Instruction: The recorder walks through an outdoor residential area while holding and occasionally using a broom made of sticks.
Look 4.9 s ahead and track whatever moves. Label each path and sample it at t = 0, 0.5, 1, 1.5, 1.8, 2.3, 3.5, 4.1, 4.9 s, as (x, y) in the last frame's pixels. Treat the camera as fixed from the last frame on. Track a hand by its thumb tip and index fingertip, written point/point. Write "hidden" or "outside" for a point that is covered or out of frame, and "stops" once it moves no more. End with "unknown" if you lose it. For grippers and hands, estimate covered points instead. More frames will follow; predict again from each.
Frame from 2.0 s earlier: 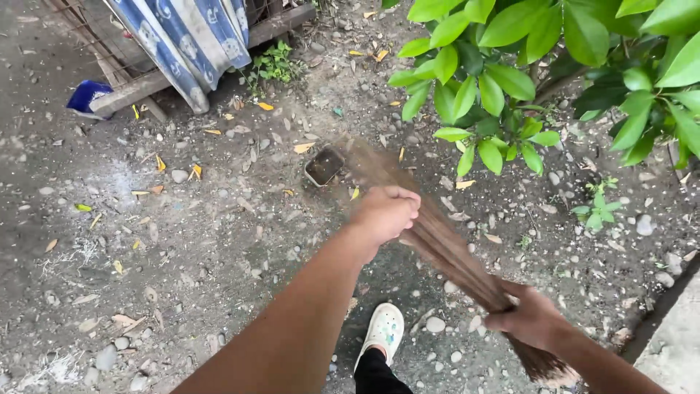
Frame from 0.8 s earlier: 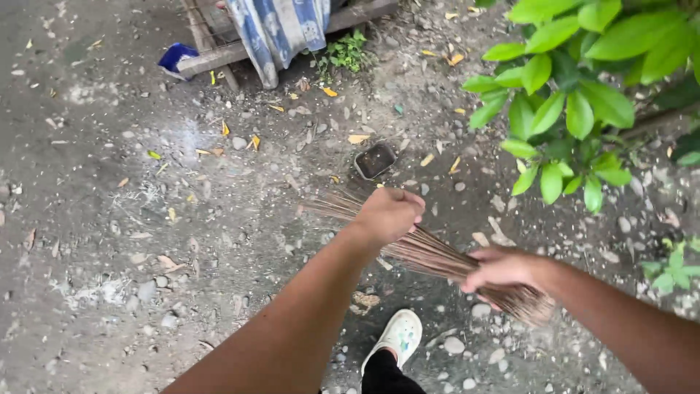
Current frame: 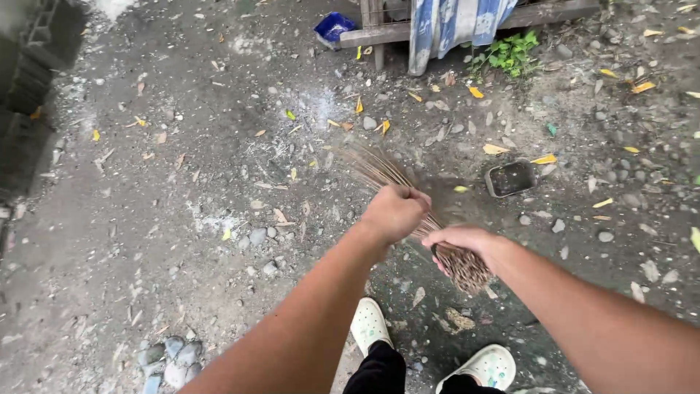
stick broom: (427, 228) (593, 370) (531, 257) (611, 251) (695, 217) (576, 121) (562, 62) (536, 11) (445, 58)
left hand: (426, 205)/(427, 208) (434, 180)/(442, 185) (504, 182)/(515, 187) (601, 154)/(593, 163) (624, 92)/(629, 99) (533, 36)/(535, 43) outside outside (377, 9)/(380, 19)
right hand: (423, 249)/(430, 255) (572, 351)/(569, 363) (536, 304)/(534, 300) (603, 254)/(592, 274) (696, 248)/(691, 275) (591, 138)/(593, 162) (540, 56)/(548, 64) (549, 26)/(554, 39) (428, 53)/(430, 63)

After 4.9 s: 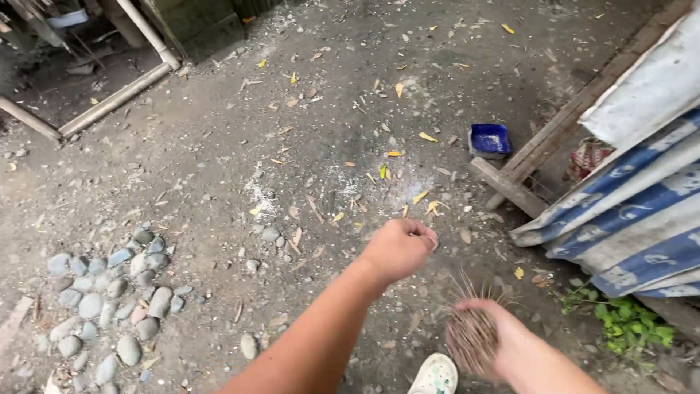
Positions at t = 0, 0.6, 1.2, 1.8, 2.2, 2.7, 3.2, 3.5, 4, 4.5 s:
stick broom: (475, 326) outside (371, 374) (267, 291) (340, 202) (330, 237) (321, 237) (293, 248) (264, 220) (263, 263)
left hand: (433, 240)/(433, 246) (346, 260)/(353, 265) (325, 258)/(331, 263) (269, 227)/(277, 227) (248, 197)/(255, 202) (269, 161)/(277, 163) (239, 201)/(247, 201) (218, 232)/(226, 232) (164, 310)/(177, 302) (109, 388)/(124, 374)
right hand: (465, 303)/(458, 313) outside outside/(367, 392) (262, 303)/(259, 320) (349, 193)/(342, 206) (338, 223)/(346, 236) (330, 238)/(340, 251) (284, 279)/(293, 288) (236, 252)/(235, 262) (259, 249)/(251, 259)

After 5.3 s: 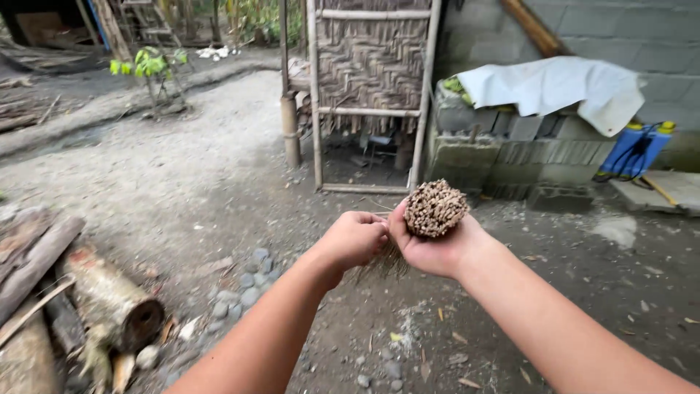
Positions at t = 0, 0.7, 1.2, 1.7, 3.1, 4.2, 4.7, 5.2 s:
stick broom: (421, 222) (503, 128) (525, 92) (534, 36) (472, 118) (488, 283) (531, 305) (558, 303)
left hand: (387, 228)/(390, 235) (484, 110)/(480, 126) (516, 77)/(509, 96) (529, 18)/(519, 41) (462, 109)/(461, 122) (445, 264)/(440, 273) (486, 248)/(481, 257) (504, 241)/(502, 250)
right hand: (423, 200)/(418, 198) (502, 101)/(494, 97) (525, 74)/(513, 69) (546, 4)/(532, 2) (476, 104)/(468, 97) (472, 287)/(468, 293) (524, 303)/(524, 306) (550, 302)/(544, 311)

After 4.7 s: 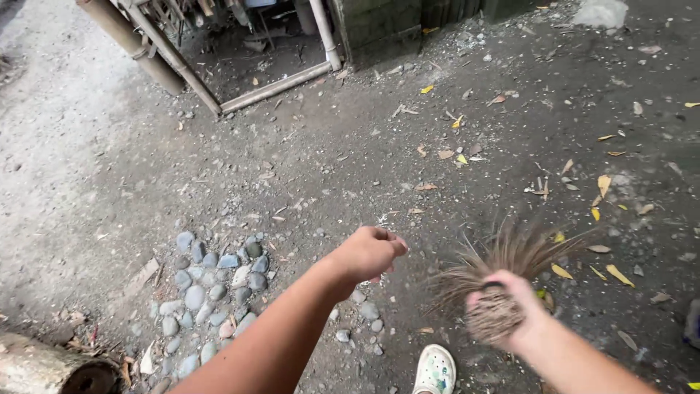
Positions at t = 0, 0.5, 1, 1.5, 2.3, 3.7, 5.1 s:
stick broom: (498, 279) (537, 251) (392, 227) (371, 171) (446, 116) (400, 104) (379, 76)
left hand: (405, 247)/(403, 253) (431, 230)/(433, 235) (371, 158)/(374, 169) (344, 105)/(350, 114) (441, 23)/(442, 40) (381, 25)/(386, 35) (376, 15)/(380, 29)
right hand: (487, 278)/(487, 286) (526, 251)/(518, 268) (413, 219)/(411, 233) (349, 177)/(340, 192) (436, 123)/(427, 135) (401, 102)/(396, 113) (372, 80)/(366, 91)

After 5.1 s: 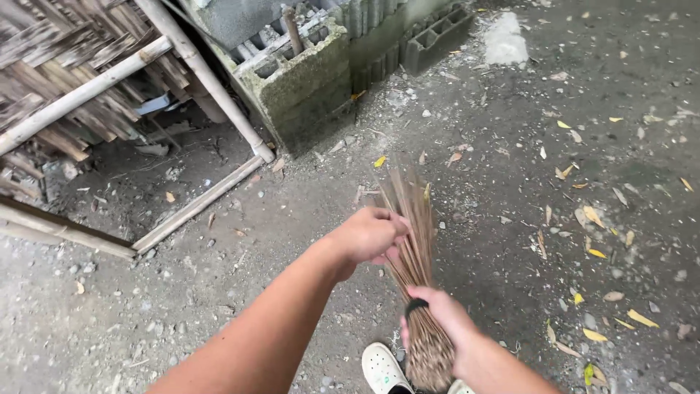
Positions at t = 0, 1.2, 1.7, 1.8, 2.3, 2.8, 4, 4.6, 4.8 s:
stick broom: (418, 282) (278, 330) (354, 231) (333, 246) (530, 200) (486, 206) (528, 128) (430, 122) (508, 83)
left hand: (406, 227)/(409, 232) (317, 240)/(323, 242) (237, 287)/(248, 282) (253, 260)/(262, 260) (414, 156)/(416, 167) (468, 100)/(463, 112) (479, 90)/(478, 101) (387, 74)/(392, 83) (365, 55)/(369, 69)
right hand: (410, 290)/(408, 312) (285, 339)/(288, 350) (294, 273)/(293, 279) (297, 281)/(297, 290) (505, 210)/(503, 220) (499, 202)/(501, 213) (502, 146)/(497, 161) (442, 112)/(444, 118) (472, 96)/(472, 105)

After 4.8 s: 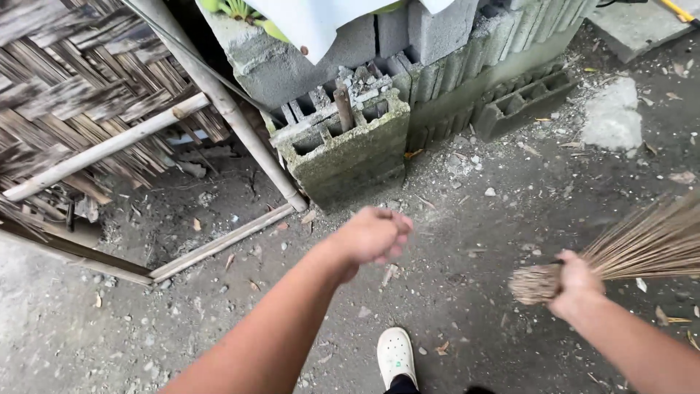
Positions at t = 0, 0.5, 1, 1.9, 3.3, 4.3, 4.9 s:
stick broom: (612, 257) (386, 249) (522, 176) outside hidden outside outside
left hand: (406, 224)/(410, 235) (400, 175)/(399, 186) (501, 101)/(499, 114) outside unknown
right hand: (553, 257)/(549, 261) (404, 243)/(409, 258) (475, 177)/(466, 187) outside unknown

